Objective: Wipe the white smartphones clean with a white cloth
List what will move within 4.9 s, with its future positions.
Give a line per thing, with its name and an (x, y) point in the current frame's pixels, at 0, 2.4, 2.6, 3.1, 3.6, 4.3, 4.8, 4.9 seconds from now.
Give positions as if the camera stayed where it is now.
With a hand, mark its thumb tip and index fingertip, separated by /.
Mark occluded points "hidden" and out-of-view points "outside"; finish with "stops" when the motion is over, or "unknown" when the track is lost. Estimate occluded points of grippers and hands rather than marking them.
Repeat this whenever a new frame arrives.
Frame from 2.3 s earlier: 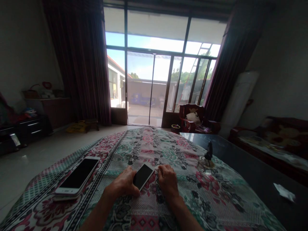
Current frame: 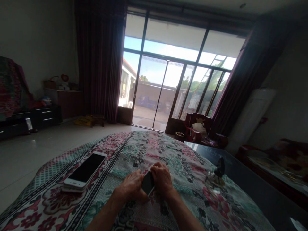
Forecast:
small white smartphone: (148, 182) (186, 170) (188, 172) (188, 178) (191, 179) stops
large white smartphone: (87, 169) (87, 169) (87, 169) (87, 169) (86, 169) (95, 167) (94, 168) (97, 166)
white cloth: (151, 168) (175, 212) stops
right hand: (154, 168)/(152, 172) (189, 173)/(189, 169) (189, 176)/(189, 173) (187, 170)/(189, 169) (150, 173)/(144, 165) (103, 158)/(104, 152) (103, 160)/(104, 155) (109, 161)/(110, 155)

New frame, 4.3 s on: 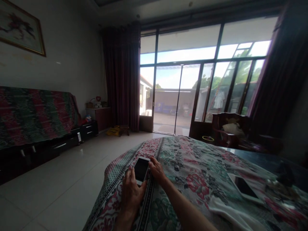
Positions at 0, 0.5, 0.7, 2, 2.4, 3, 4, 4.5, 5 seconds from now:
large white smartphone: (141, 170) (141, 171) (144, 169) (178, 191) (178, 189) (188, 196) (195, 187) stops
white cloth: (230, 214) (230, 214) (230, 214) (230, 214) (230, 214) (230, 214) (228, 219) (208, 193) (194, 179)
left hand: (141, 179)/(134, 167) (140, 180)/(134, 168) (143, 181)/(137, 167) (184, 210)/(174, 185) (170, 196)/(164, 179) (182, 186)/(179, 174) (198, 202)/(192, 176) (198, 202)/(189, 178) (198, 201)/(188, 180)
right hand: (149, 162)/(148, 157) (151, 163)/(149, 159) (157, 164)/(154, 159) (198, 183)/(190, 180) (198, 182)/(192, 179) unknown

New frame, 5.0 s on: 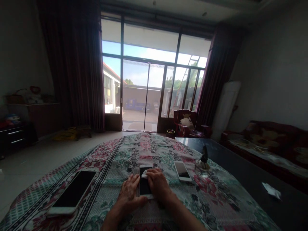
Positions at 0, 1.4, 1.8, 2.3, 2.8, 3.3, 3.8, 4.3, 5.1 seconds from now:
white cloth: (146, 174) (155, 174) (151, 166) (152, 179) (146, 170) (150, 166) (156, 188) (152, 171) (147, 179)
right hand: (149, 176)/(144, 176) (151, 180)/(147, 180) (143, 171)/(142, 171) (147, 188)/(141, 183) (143, 176)/(139, 174) (144, 171)/(141, 170) (148, 194)/(143, 189) (150, 177)/(145, 173) (144, 186)/(139, 180)

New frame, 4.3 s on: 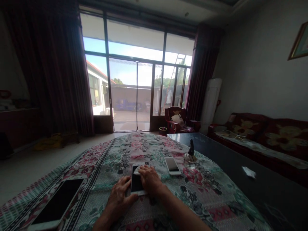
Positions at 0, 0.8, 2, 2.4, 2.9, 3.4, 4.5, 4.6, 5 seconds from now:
large white smartphone: (138, 178) (138, 177) (136, 180) (134, 182) (132, 182) (133, 182) (132, 180) (132, 180) (135, 178)
white cloth: (138, 171) (133, 180) (143, 166) (145, 168) (137, 171) (136, 170) (139, 169) (139, 169) (138, 179)
right hand: (141, 176)/(136, 173) (135, 186)/(130, 180) (145, 170)/(143, 167) (145, 170)/(143, 168) (138, 176)/(134, 175) (138, 173)/(134, 173) (141, 171)/(137, 170) (141, 171)/(138, 170) (142, 183)/(137, 181)

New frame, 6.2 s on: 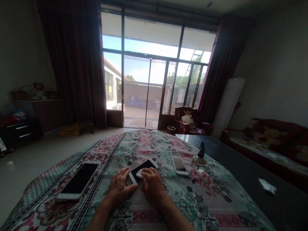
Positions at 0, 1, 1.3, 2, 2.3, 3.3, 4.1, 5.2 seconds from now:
white cloth: (141, 174) (134, 173) (144, 164) (131, 175) (151, 163) (149, 164) (152, 163) (153, 164)
right hand: (145, 179)/(139, 175) (138, 176)/(133, 175) (146, 168)/(142, 165) (135, 178)/(130, 175) (152, 165)/(149, 162) (151, 168)/(147, 165) (155, 165)/(150, 163) (156, 168)/(152, 166)

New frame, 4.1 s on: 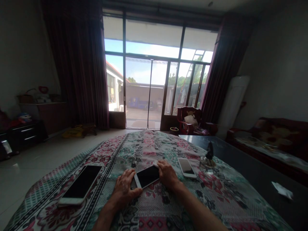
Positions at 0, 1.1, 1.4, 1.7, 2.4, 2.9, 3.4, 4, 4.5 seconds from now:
white cloth: (157, 165) (159, 167) (159, 166) (157, 168) (158, 166) (142, 175) (157, 167) (157, 168) (148, 176)
right hand: (160, 168)/(155, 165) (161, 171)/(157, 168) (162, 170)/(158, 168) (160, 173)/(155, 169) (161, 171)/(157, 166) (146, 180)/(142, 174) (159, 170)/(155, 170) (157, 172)/(154, 170) (153, 184)/(149, 185)

